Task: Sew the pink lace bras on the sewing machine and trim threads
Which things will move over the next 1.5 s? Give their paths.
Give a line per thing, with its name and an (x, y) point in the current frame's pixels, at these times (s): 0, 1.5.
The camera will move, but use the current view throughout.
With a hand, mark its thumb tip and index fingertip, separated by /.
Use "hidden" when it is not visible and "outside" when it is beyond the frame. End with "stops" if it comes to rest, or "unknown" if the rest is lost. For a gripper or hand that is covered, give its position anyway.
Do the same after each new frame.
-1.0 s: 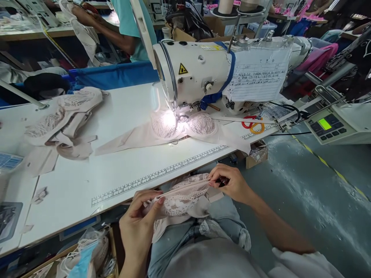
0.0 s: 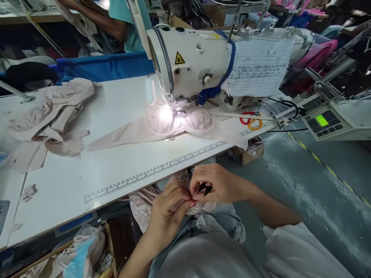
pale pink lace bra: (184, 193) (193, 193)
small black thread snips: (205, 188) (212, 177)
left hand: (194, 199)/(193, 205) (195, 189)/(193, 184)
right hand: (191, 198)/(194, 194) (197, 184)/(204, 177)

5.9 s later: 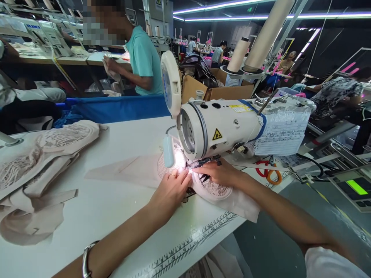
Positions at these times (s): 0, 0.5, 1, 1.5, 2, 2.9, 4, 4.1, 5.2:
pale pink lace bra: (189, 175) (188, 175) (189, 175) (189, 173) (190, 180) (187, 179) (177, 176) (177, 176) (183, 177)
left hand: (176, 186)/(189, 176) (171, 181)/(187, 176) (170, 176)/(185, 176) (196, 191)/(190, 176) (181, 187)/(189, 173) (190, 188)/(194, 187) (186, 209)/(181, 202) (190, 203)/(175, 213) (184, 182)/(191, 182)
right hand: (211, 172)/(194, 172) (208, 173)/(193, 171) (205, 175)/(195, 172) (202, 170)/(199, 168) (205, 175)/(190, 173) (204, 176)/(194, 175) (206, 176)/(192, 181) (206, 176)/(193, 180) (204, 177)/(192, 177)

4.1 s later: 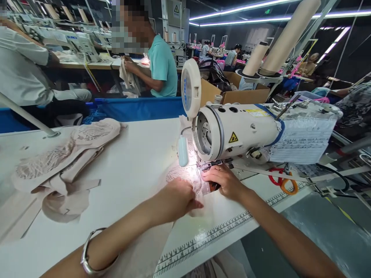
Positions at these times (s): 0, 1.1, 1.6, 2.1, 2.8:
left hand: (200, 203)/(185, 211) (194, 182)/(201, 182) unknown

